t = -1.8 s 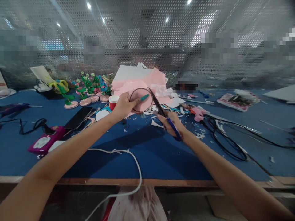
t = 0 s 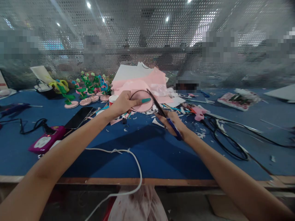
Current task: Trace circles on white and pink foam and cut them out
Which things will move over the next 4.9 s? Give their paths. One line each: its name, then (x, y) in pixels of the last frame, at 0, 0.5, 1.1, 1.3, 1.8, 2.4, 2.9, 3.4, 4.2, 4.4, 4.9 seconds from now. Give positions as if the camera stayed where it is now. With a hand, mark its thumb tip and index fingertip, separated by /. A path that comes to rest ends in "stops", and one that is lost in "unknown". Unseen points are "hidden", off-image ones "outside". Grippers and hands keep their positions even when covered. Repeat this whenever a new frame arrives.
blue-handled scissors: (163, 114) (162, 115) (163, 115) (163, 115) (163, 115) (163, 114) (162, 109) (162, 109) (166, 108) (160, 109) (162, 111)
pink foam piece with dark ring template: (142, 101) (143, 104) (142, 103) (141, 103) (140, 103) (138, 103) (145, 126) (151, 118) (141, 94) (140, 89) (143, 92)
left hand: (148, 103)/(132, 104) (146, 106)/(138, 105) (147, 105)/(138, 105) (145, 106)/(138, 105) (144, 105)/(138, 106) (147, 106)/(139, 105) (146, 127)/(143, 121) (151, 119)/(148, 113) (146, 97)/(144, 100) (145, 94)/(143, 97) (150, 96)/(146, 100)
right hand: (152, 114)/(160, 121) (151, 116)/(154, 120) (152, 115)/(158, 121) (151, 115)/(160, 121) (152, 115)/(162, 121) (152, 114)/(161, 121) (152, 114)/(158, 119) (151, 116)/(159, 116) (164, 105)/(159, 117) (158, 111)/(157, 121) (159, 111)/(160, 121)

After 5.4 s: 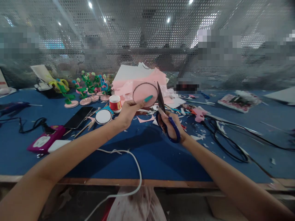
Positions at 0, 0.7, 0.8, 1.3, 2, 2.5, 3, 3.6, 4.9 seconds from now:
right hand: (160, 112)/(160, 121) (158, 111)/(161, 122) (158, 111)/(162, 122) (158, 111)/(160, 121) (158, 111)/(163, 122) stops

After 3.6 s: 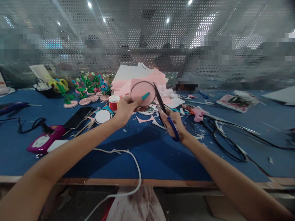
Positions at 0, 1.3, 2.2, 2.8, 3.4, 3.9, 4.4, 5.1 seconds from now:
pink foam piece with dark ring template: (143, 93) (143, 96) stops
right hand: (155, 110)/(165, 121) (154, 111)/(164, 121) (153, 112)/(163, 121) (158, 113)/(158, 121) (158, 113)/(160, 121) (160, 114)/(158, 121) (158, 113)/(158, 122) (156, 112)/(163, 122)

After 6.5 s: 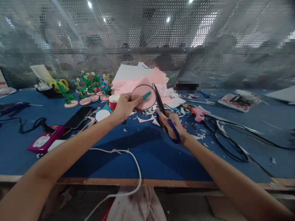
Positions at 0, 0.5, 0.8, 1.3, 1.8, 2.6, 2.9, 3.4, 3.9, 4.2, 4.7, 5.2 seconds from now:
left hand: (149, 96)/(138, 103) (152, 94)/(141, 102) (151, 92)/(140, 101) (151, 90)/(137, 103) (154, 95)/(135, 105) (148, 94)/(136, 102) (149, 96)/(137, 102) (149, 95)/(138, 101) (149, 99)/(135, 104) (149, 97)/(139, 101) (148, 94)/(142, 93) (151, 99)/(143, 98)

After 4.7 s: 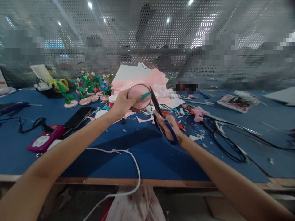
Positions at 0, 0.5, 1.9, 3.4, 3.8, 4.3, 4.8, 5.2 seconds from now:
left hand: (147, 95)/(142, 94) (150, 99)/(142, 98) (152, 99)/(143, 100) (154, 102)/(147, 100) (151, 101)/(145, 99) (151, 102)/(148, 97) (149, 102)/(144, 100) (149, 97)/(143, 96)

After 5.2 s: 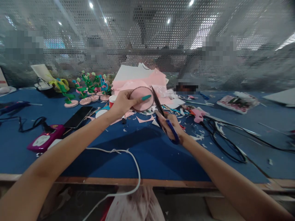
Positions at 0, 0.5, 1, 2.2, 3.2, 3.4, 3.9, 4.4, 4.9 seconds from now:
left hand: (150, 97)/(144, 96) (154, 102)/(146, 100) (153, 100)/(147, 96) (152, 100)/(147, 96) (152, 101)/(147, 97) (151, 100)/(145, 97) (149, 103)/(145, 98) (150, 106)/(147, 100) (149, 106)/(147, 99)

